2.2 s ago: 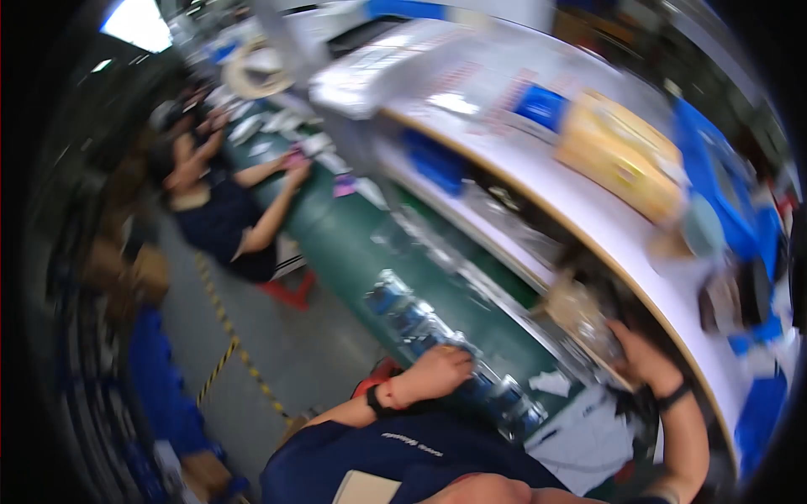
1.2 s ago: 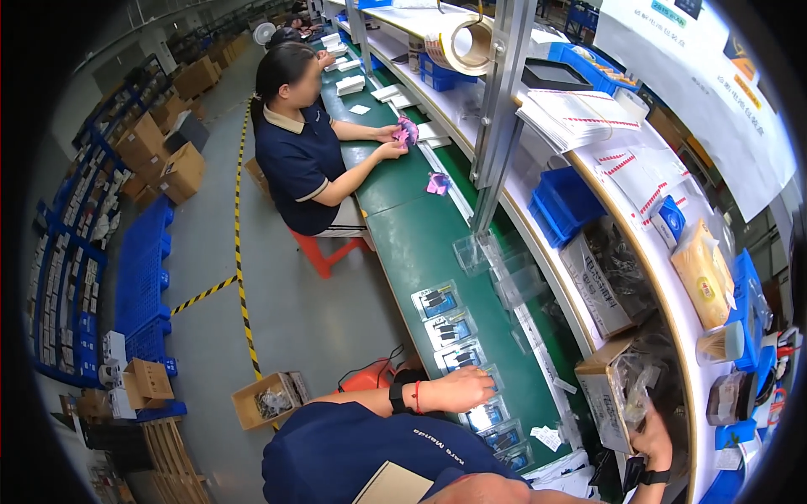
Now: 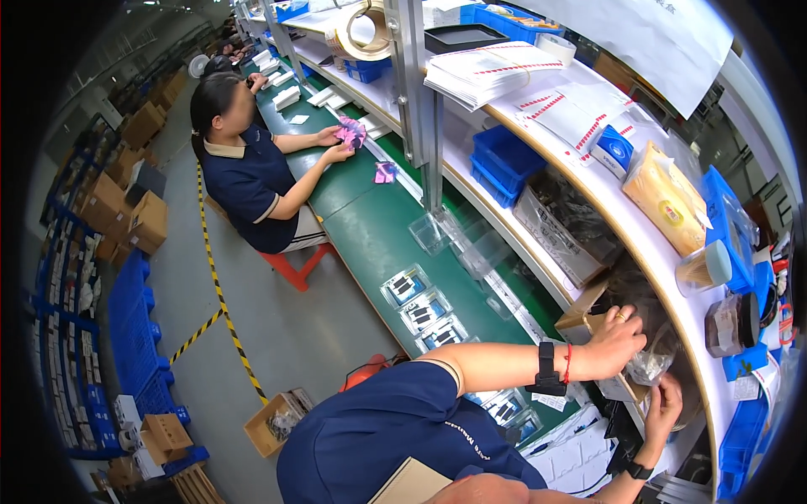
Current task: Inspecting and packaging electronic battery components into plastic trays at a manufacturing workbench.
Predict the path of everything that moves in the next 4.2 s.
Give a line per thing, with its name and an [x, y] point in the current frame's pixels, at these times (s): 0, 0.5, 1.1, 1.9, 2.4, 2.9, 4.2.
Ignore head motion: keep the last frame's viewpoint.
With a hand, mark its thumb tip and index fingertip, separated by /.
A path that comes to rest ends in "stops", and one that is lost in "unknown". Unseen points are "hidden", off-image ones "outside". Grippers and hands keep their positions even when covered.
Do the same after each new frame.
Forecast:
left hand: [629, 357]/[636, 346] [627, 395]/[623, 389] [631, 402]/[630, 397] [628, 395]/[621, 393] [622, 399]/[622, 394] [555, 423]/[566, 416] [490, 401]/[490, 394]
right hand: [657, 391]/[658, 380] [638, 383]/[640, 382] [634, 375]/[638, 368] [616, 360]/[617, 348] [636, 370]/[636, 356] [587, 429]/[586, 423] [506, 423]/[507, 429]

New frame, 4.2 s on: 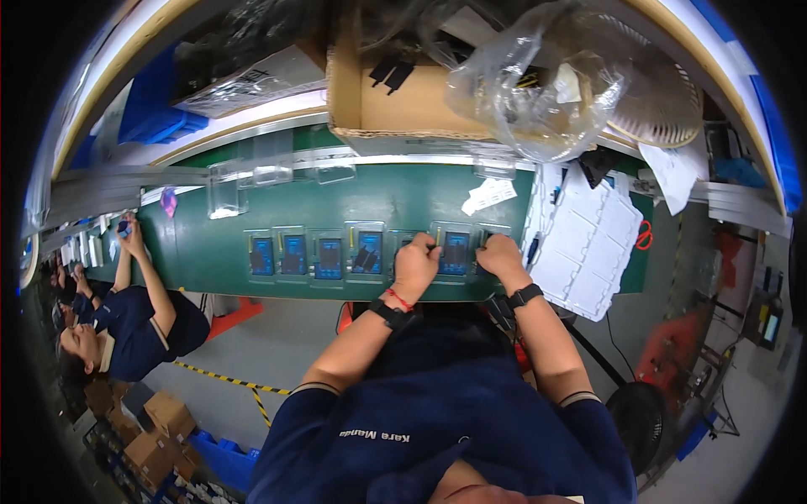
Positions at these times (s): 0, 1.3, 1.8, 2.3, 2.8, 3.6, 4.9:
open cardboard box: [422, 82] [422, 82] [422, 82] [422, 82] [422, 82] [459, 103] [455, 121]
clear plastic parts bag: [542, 86] [521, 72] [526, 83] [532, 80] [532, 80] [484, 87] [444, 127]
left hand: [438, 250]/[431, 245] [373, 244]/[371, 244] [373, 244]/[372, 243] [352, 264]/[351, 265] [332, 259]/[331, 257] [416, 88]/[418, 57] [381, 2]/outside
right hand: [479, 250]/[487, 251] [489, 73]/[499, 66] [525, 69]/[520, 71] [421, 228]/[422, 228] [407, 237]/[414, 224] [416, 191]/[418, 144] [463, 144]/[490, 127]

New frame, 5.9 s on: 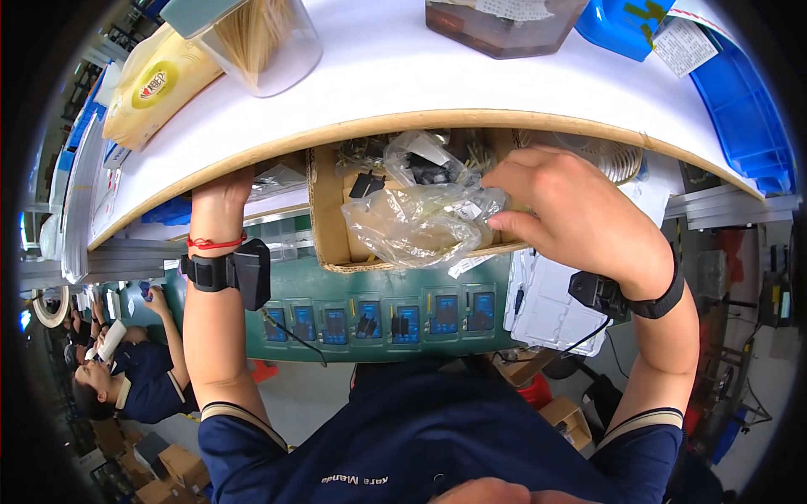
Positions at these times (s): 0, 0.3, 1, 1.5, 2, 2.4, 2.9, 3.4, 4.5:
open cardboard box: [410, 208] [410, 208] [382, 212] [399, 181] stops
clear plastic parts bag: [422, 224] [422, 221] [420, 243] [386, 210] [419, 187] [381, 167] stops
bunch of yellow and black strips: hidden hidden hidden hidden hidden [487, 185] [345, 309] [288, 354] [327, 335]
left hand: [205, 125]/[224, 107] [206, 129]/[228, 112] [376, 214]/[349, 150] [423, 263]/[415, 224] [424, 235]/[412, 200] [398, 209]/[380, 172] [348, 318]/[349, 305] [289, 355]/[290, 351] [332, 339]/[329, 330]
right hand: [509, 221]/[502, 187] [492, 207]/[496, 185] [391, 197]/[387, 188] [387, 139]/[386, 126] [423, 139]/[412, 128] [496, 176]/[491, 167] [354, 302]/[348, 299] [285, 315]/[284, 310] [337, 316]/[339, 317]

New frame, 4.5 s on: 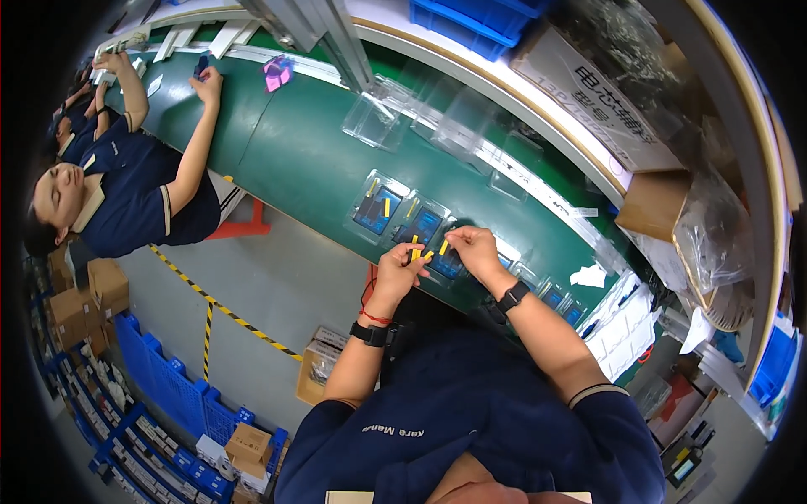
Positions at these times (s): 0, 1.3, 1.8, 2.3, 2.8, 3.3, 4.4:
clear tray with battery: [572, 311] [572, 311] [572, 311] [572, 311] [572, 311] [572, 311] [556, 310]
left hand: [425, 260]/[424, 248] [507, 296]/[506, 295] [515, 292]/[514, 283] [498, 270]/[497, 265] [477, 255]/[478, 248] [496, 263]/[496, 257] [481, 284]/[481, 277]
right hand: [444, 240]/[442, 241] [518, 294]/[521, 285] [601, 321]/[608, 315] [702, 165]/[699, 149] [690, 144]/[692, 128] [703, 180]/[714, 168] [546, 315]/[554, 315]

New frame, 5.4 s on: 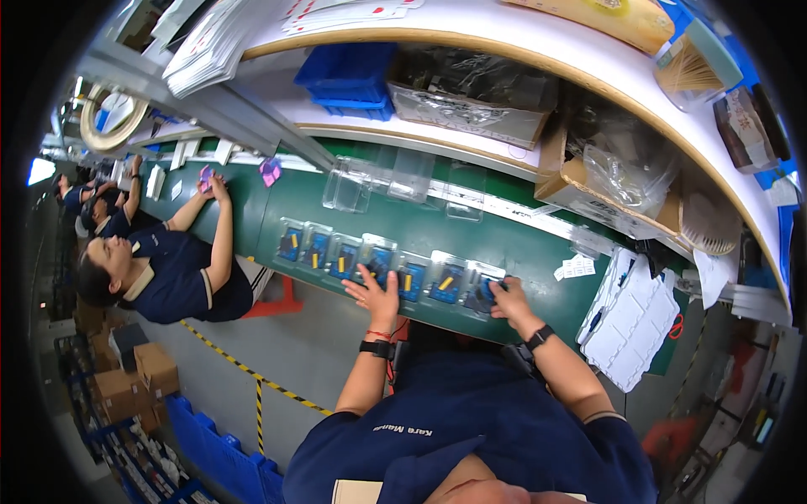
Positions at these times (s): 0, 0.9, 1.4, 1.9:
white molded tray: [634, 321] [641, 331] [664, 350] [670, 273]
clear tray with battery: [291, 241] [273, 241] stops
clear tray with battery: [410, 280] [380, 260] hidden hidden
clear tray with battery: [445, 280] [405, 262] hidden hidden
left hand: [392, 274]/[356, 265] [456, 268]/[448, 239] [512, 307]/[516, 296] [484, 301]/[487, 293]
right hand: [490, 282]/[505, 281] [583, 334]/[601, 332] [619, 379]/[623, 377] [652, 285]/[654, 284]

